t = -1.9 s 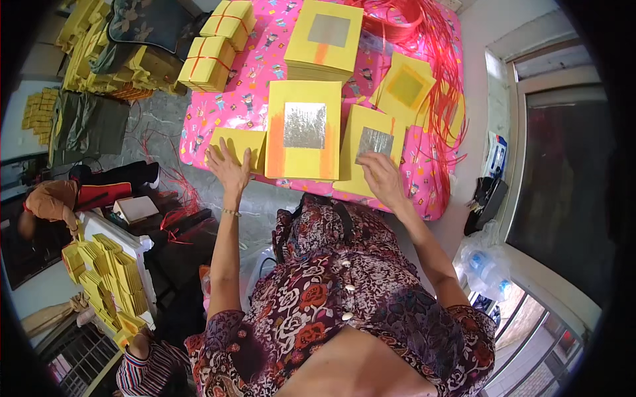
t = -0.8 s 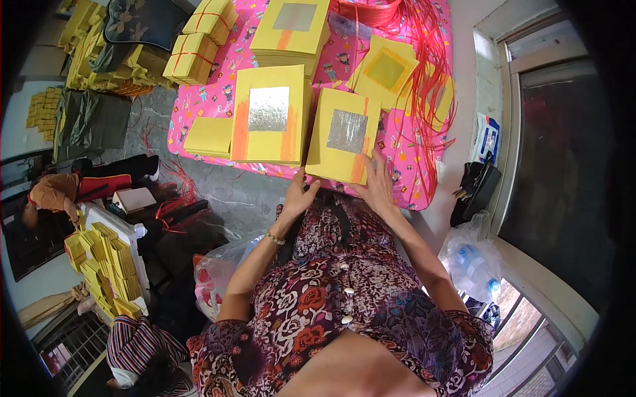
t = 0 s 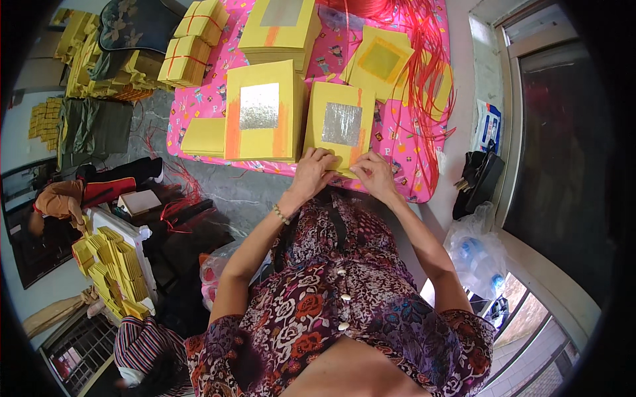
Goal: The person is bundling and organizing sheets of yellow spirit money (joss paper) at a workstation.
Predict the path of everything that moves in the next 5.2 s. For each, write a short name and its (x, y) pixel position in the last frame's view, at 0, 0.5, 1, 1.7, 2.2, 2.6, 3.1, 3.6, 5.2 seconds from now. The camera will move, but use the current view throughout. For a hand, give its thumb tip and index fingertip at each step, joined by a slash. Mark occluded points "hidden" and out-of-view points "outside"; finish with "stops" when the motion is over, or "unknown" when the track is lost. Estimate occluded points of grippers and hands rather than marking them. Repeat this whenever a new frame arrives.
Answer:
yellow joss paper sheets with silver foil: (340, 128) (340, 125) (347, 108) (365, 135) (363, 135) (365, 150) (366, 163) (353, 151) (353, 149)
left hand: (332, 173)/(336, 159) (334, 168)/(336, 161) (329, 151)/(334, 143) (323, 156)/(320, 146) (320, 151)/(321, 146) (333, 153)/(333, 145) (349, 161)/(352, 146) (341, 151)/(339, 138) (346, 149)/(341, 131)
right hand: (353, 170)/(355, 167) (353, 164)/(357, 165) (394, 130)/(391, 119) (419, 117)/(399, 113) (420, 119)/(400, 119) (409, 112)/(395, 112) (358, 137)/(342, 128) (367, 144)/(369, 129) (359, 152)/(360, 140)

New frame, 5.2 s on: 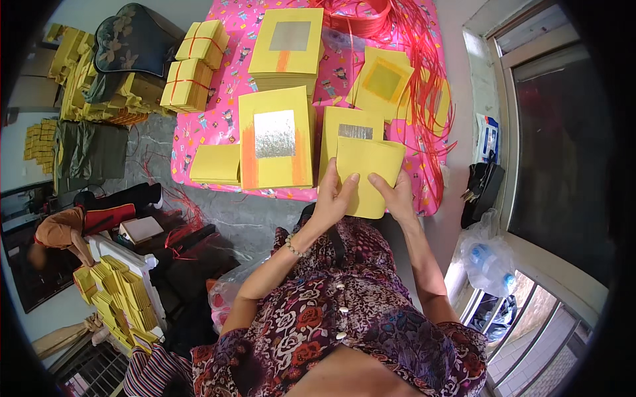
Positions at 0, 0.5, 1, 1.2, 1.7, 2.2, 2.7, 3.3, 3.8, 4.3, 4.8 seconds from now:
yellow joss paper sheets with silver foil: (367, 176) (369, 176) (369, 175) (367, 177) (361, 178) (357, 178) (356, 173) (353, 164) (362, 185) (362, 198) (364, 178)
left hand: (357, 174)/(351, 156) (358, 174)/(347, 157) (359, 173)/(353, 155) (357, 172)/(351, 154) (351, 170)/(348, 156) (347, 167)/(346, 156) (346, 163)/(344, 146) (341, 161)/(339, 146) (348, 180)/(345, 164) (352, 188)/(354, 175) (347, 177)/(346, 167)
right hand: (369, 177)/(369, 163) (372, 174)/(370, 161) (370, 175)/(369, 162) (374, 172)/(368, 165) (384, 154)/(374, 149) (373, 170)/(367, 173) (367, 187)/(361, 187) (367, 195)/(363, 188) (389, 169)/(385, 170) (388, 195)/(392, 177) (393, 181)/(397, 164)

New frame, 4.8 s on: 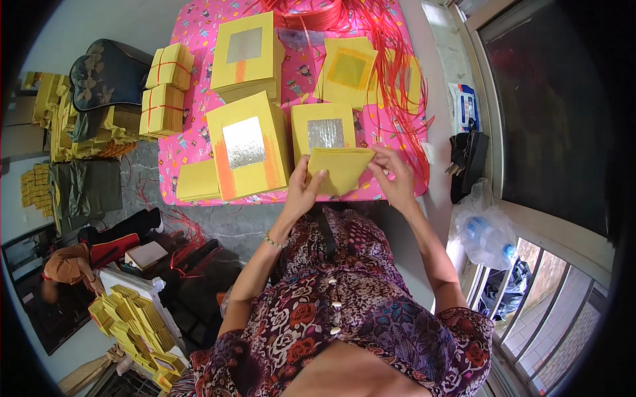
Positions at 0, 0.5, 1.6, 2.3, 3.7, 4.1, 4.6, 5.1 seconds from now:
yellow joss paper sheets with silver foil: (339, 170) (327, 161) (385, 153) (374, 149) stops
yellow joss paper sheets with silver foil: (325, 133) (325, 133) (325, 133) (325, 133) (322, 141) (322, 142) (320, 140) (343, 140)
left hand: (325, 171)/(323, 162) (323, 163)/(321, 158) (329, 187)/(329, 173) (331, 194)/(329, 178) (333, 189)/(331, 185) (333, 190)/(331, 186) (335, 189)/(334, 171) (316, 179)/(318, 169)
right hand: (371, 167)/(372, 149) (367, 166)/(361, 143) (407, 162)/(407, 162) (354, 193)/(354, 177) (354, 183)/(355, 181) (353, 183)/(355, 182) (349, 179)/(353, 175) (389, 110)/(376, 102)

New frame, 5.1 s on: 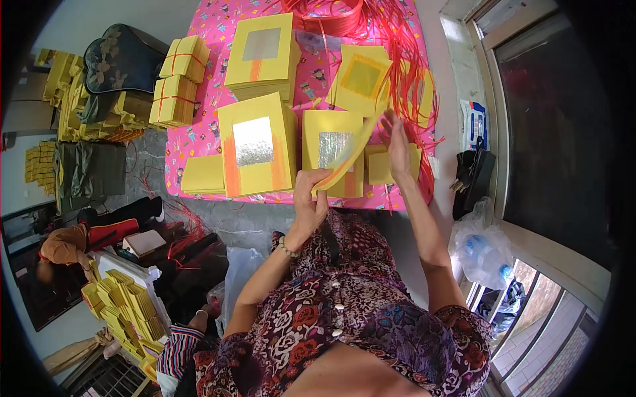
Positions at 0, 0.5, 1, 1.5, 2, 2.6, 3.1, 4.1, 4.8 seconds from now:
yellow joss paper sheets with silver foil: (356, 149) (356, 164) (361, 177) (364, 190) (351, 179) (354, 180) (356, 178) (358, 180) (345, 183)
left hand: (323, 183)/(326, 174) (320, 181)/(317, 175) (330, 182)/(328, 173) (351, 193)/(353, 169) (344, 177)/(340, 162) (341, 170)/(347, 161) (347, 177)/(341, 160) (347, 179)/(342, 160) (336, 176)/(335, 159)
right hand: (400, 122)/(388, 112) (407, 128)/(388, 147) (401, 127)/(385, 148) (357, 155)/(339, 155) (363, 169)/(360, 157) (363, 171)/(359, 160) (363, 173)/(363, 155) (367, 174)/(364, 162) (368, 152)/(364, 155)

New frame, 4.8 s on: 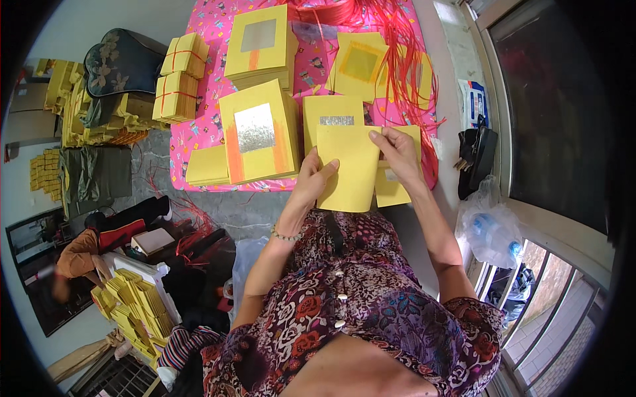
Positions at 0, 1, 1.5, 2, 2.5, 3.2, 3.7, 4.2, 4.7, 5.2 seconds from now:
yellow joss paper sheets with silver foil: (348, 168) (348, 162) (347, 158) (344, 154) (347, 164) (386, 155) stops
left hand: (338, 160)/(336, 144) (340, 153)/(341, 143) (338, 150)/(336, 139) (334, 148)/(328, 138) (339, 155)/(338, 142) (391, 148)/(390, 133) (391, 147)/(390, 128) (385, 152)/(385, 129) (384, 147)/(383, 129) (383, 145)/(383, 130)
right hand: (369, 135)/(365, 138) (364, 163)/(359, 167) (362, 175)/(357, 176) (375, 180)/(369, 177) (398, 208)/(395, 202) (410, 151)/(403, 146) (408, 155)/(403, 153) (409, 156)/(409, 158) stops

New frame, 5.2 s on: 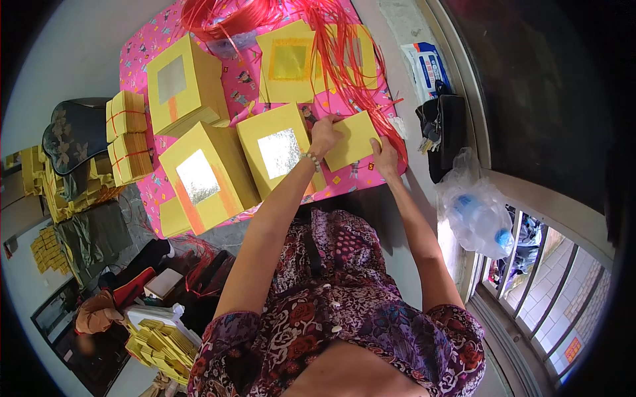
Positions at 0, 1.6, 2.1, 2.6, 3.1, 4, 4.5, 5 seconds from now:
yellow joss paper sheets with silver foil: (351, 141) (336, 151) stops
yellow joss paper sheets with silver foil: (279, 153) (279, 153) (284, 153) (286, 152) (286, 152) (284, 143) (279, 126) (281, 129)
left hand: (342, 136)/(339, 120) (304, 199)/(299, 185) (303, 195)/(298, 188) (304, 191)/(299, 188) (305, 190)/(300, 188) (286, 168)/(288, 151) (303, 159)/(290, 130) (304, 157)/(293, 131)
right hand: (372, 139)/(378, 142) (329, 188)/(324, 172) (326, 187)/(325, 181) (325, 182)/(327, 178) (325, 181)/(327, 179) (310, 139)/(315, 136) (294, 98)/(299, 95) (272, 115)/(271, 107)

